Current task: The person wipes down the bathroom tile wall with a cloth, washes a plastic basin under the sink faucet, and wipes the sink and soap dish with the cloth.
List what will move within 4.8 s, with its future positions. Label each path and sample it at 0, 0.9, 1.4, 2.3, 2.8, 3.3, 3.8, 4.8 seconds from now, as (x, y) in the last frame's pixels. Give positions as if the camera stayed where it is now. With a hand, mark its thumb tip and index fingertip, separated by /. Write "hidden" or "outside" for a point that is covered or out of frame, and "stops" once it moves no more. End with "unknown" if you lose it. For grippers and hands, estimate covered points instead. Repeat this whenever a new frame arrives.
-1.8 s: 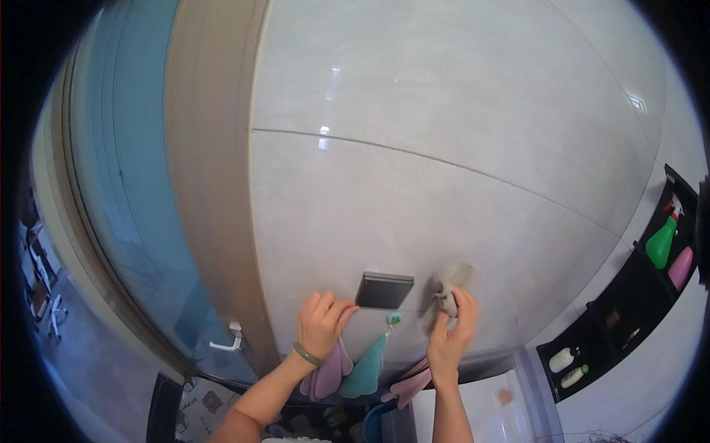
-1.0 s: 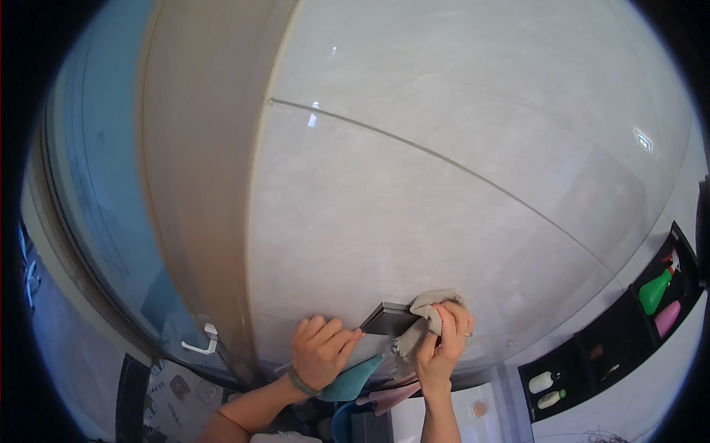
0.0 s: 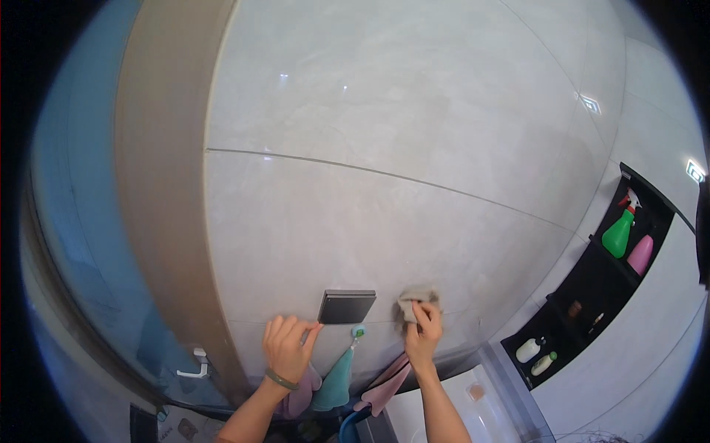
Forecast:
beige cleaning cloth: (415, 302) (382, 400) (343, 432) (355, 437) outside outside outside (436, 238)
left hand: (318, 331)/(311, 334) (374, 410)/(370, 406) (340, 424)/(337, 426) (354, 434)/(350, 436) (367, 441)/(363, 441) outside (365, 432)/(360, 432) (437, 249)/(471, 243)
right hand: (414, 319)/(414, 303) (414, 301)/(409, 305) (408, 277)/(406, 284) (423, 314)/(419, 314) (477, 404)/(471, 401) (500, 425)/(497, 421) outside (424, 419)/(422, 411)

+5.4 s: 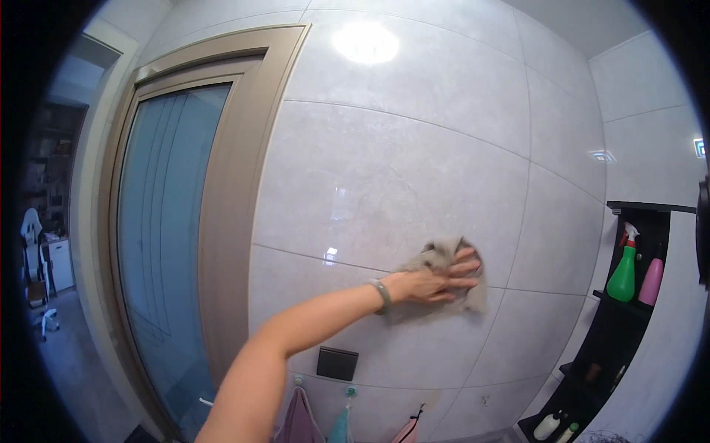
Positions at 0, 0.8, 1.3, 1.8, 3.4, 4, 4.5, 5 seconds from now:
beige cleaning cloth: (437, 281) (393, 173) (449, 195) (429, 134) (269, 380) (411, 302) (455, 221) (449, 368)
left hand: (460, 286)/(480, 271) (407, 163)/(416, 140) (472, 204)/(489, 185) (451, 146)/(460, 122) (282, 377)/(287, 362) (426, 313)/(441, 285) (461, 220)/(470, 191) (467, 368)/(486, 359)
right hand: outside outside outside outside/(425, 442) outside outside outside outside

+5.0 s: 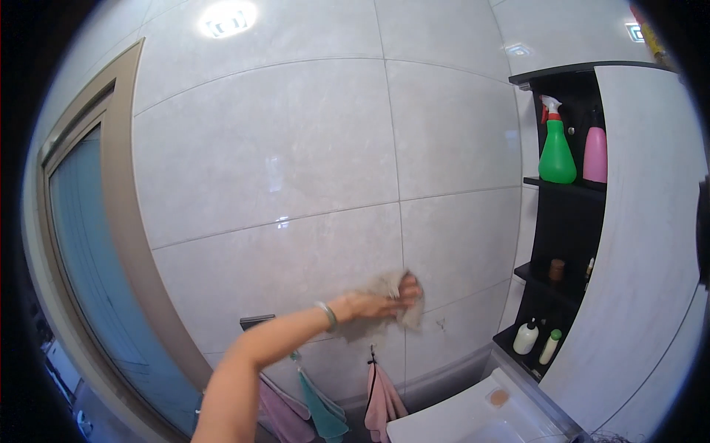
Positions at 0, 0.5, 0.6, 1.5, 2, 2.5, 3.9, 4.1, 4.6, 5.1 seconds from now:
beige cleaning cloth: (383, 303) (392, 308) (367, 324) (405, 223) (431, 95) (428, 112) (445, 270) (420, 326) (491, 294) (428, 387)
left hand: (404, 298)/(422, 284) (391, 308)/(412, 296) (378, 324)/(398, 317) (417, 223)/(435, 201) (449, 100)/(451, 78) (438, 115)/(441, 91) (446, 267)/(465, 247) (435, 334)/(452, 321) (493, 297)/(508, 279) (424, 387)/(433, 377)

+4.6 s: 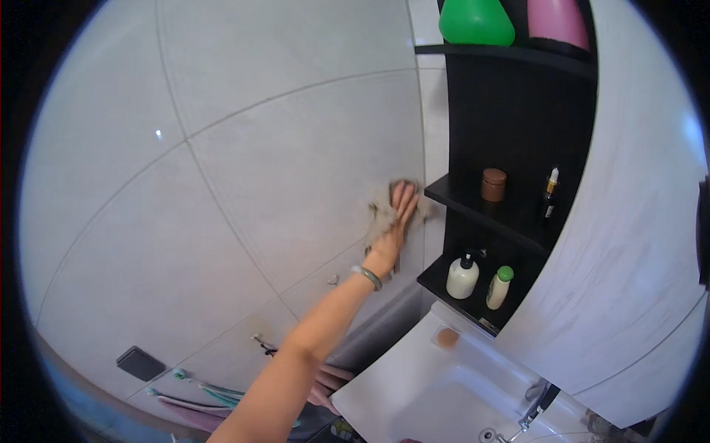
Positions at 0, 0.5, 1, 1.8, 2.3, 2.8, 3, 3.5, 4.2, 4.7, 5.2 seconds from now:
beige cleaning cloth: (396, 219) (362, 333) (265, 232) (217, 297) (286, 368) (351, 349) (288, 390) (268, 367) (286, 422) (245, 401) (249, 401)
purple hand towel: (194, 414) (194, 414) (194, 414) (194, 414) (194, 414) (194, 414) (194, 414) (194, 414) (194, 414) (198, 435) (183, 438)
pink hand towel with black trim: (325, 385) (325, 385) (325, 385) (325, 385) (325, 385) (325, 366) (284, 379) stops
left hand: (400, 222)/(416, 195) (357, 335)/(364, 321) (274, 238)/(255, 204) (230, 309)/(212, 292) (286, 368)/(287, 355) (327, 374)/(329, 364) (297, 381)/(294, 373) (269, 379)/(260, 368) (255, 430)/(252, 414) (213, 434)/(209, 425) outside/(205, 437)
right hand: outside outside/(404, 442) outside/(407, 441) (408, 441)/(412, 440) (409, 440)/(412, 439) (411, 442)/(414, 440) (414, 440)/(417, 439) (413, 438)/(420, 436) (289, 418)/(290, 408) (234, 407)/(229, 397) (258, 416)/(259, 406)

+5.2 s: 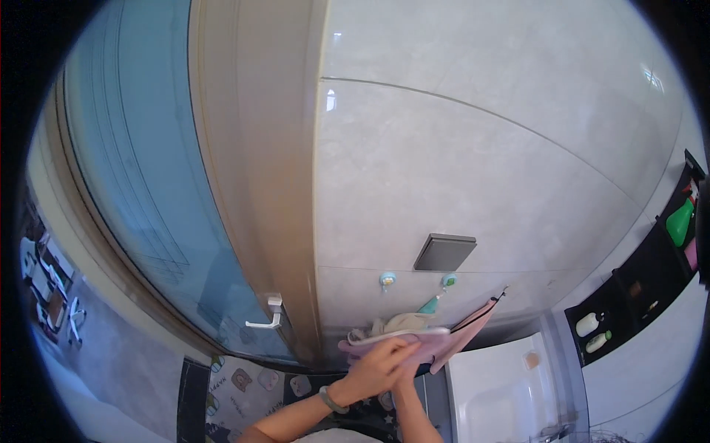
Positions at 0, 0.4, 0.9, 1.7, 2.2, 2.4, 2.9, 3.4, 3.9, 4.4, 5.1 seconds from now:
beige cleaning cloth: (397, 324) (425, 346) (502, 340) (553, 366) (447, 370) (424, 362) (391, 322) (367, 274) (376, 277) (355, 278) (423, 317)
purple hand towel: (416, 346) (437, 383) (471, 413) (468, 401) (372, 368) (365, 378) (361, 432) (315, 413) (301, 423) (303, 418) (308, 421)
left hand: (404, 365)/(412, 350) (410, 387)/(407, 367) (431, 403)/(427, 387) (423, 382)/(425, 372) (403, 402)/(405, 380) (384, 402)/(376, 397) (353, 435)/(348, 435) (317, 439)/(318, 430) (307, 440)/(311, 434) outside/(302, 436) outside/(299, 441)
right hand: (401, 342)/(399, 333) (441, 354)/(459, 338) (440, 425)/(448, 407) (573, 370)/(565, 357) (482, 347)/(482, 332) (457, 335)/(455, 322) (367, 326)/(366, 307) (337, 277)/(361, 251) (341, 285)/(367, 260) (330, 298)/(345, 269) (394, 309)/(399, 303)

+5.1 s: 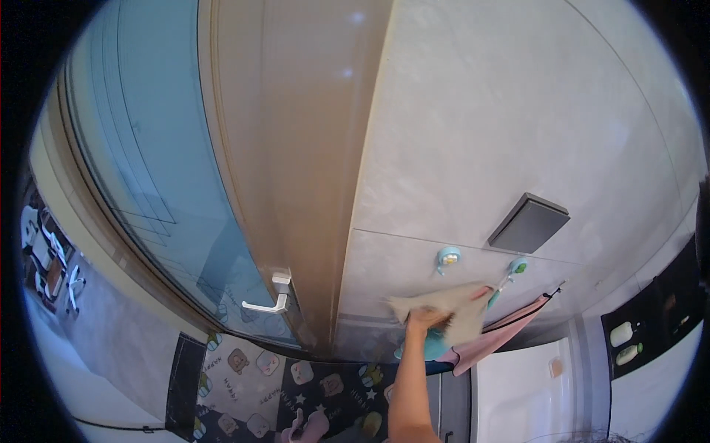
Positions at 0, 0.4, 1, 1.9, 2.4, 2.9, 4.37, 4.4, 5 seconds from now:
beige cleaning cloth: (449, 310) (444, 316) (367, 303) (446, 321) (355, 340) (487, 363) (442, 410) (439, 402) (429, 335)
purple hand towel: (307, 426) (315, 422) (306, 433) (313, 435) outside outside (403, 427) (401, 419) (390, 327)
left hand: outside outside outside outside outside outside (443, 370)/(436, 358) (442, 358)/(434, 346) (426, 298)/(420, 290)
right hand: (417, 299)/(422, 292) (427, 307)/(431, 305) (367, 300)/(388, 298) (467, 305)/(481, 307) (382, 310)/(377, 311) (510, 357)/(488, 332) (454, 360)/(454, 354) (456, 347)/(454, 343) (451, 303)/(453, 297)

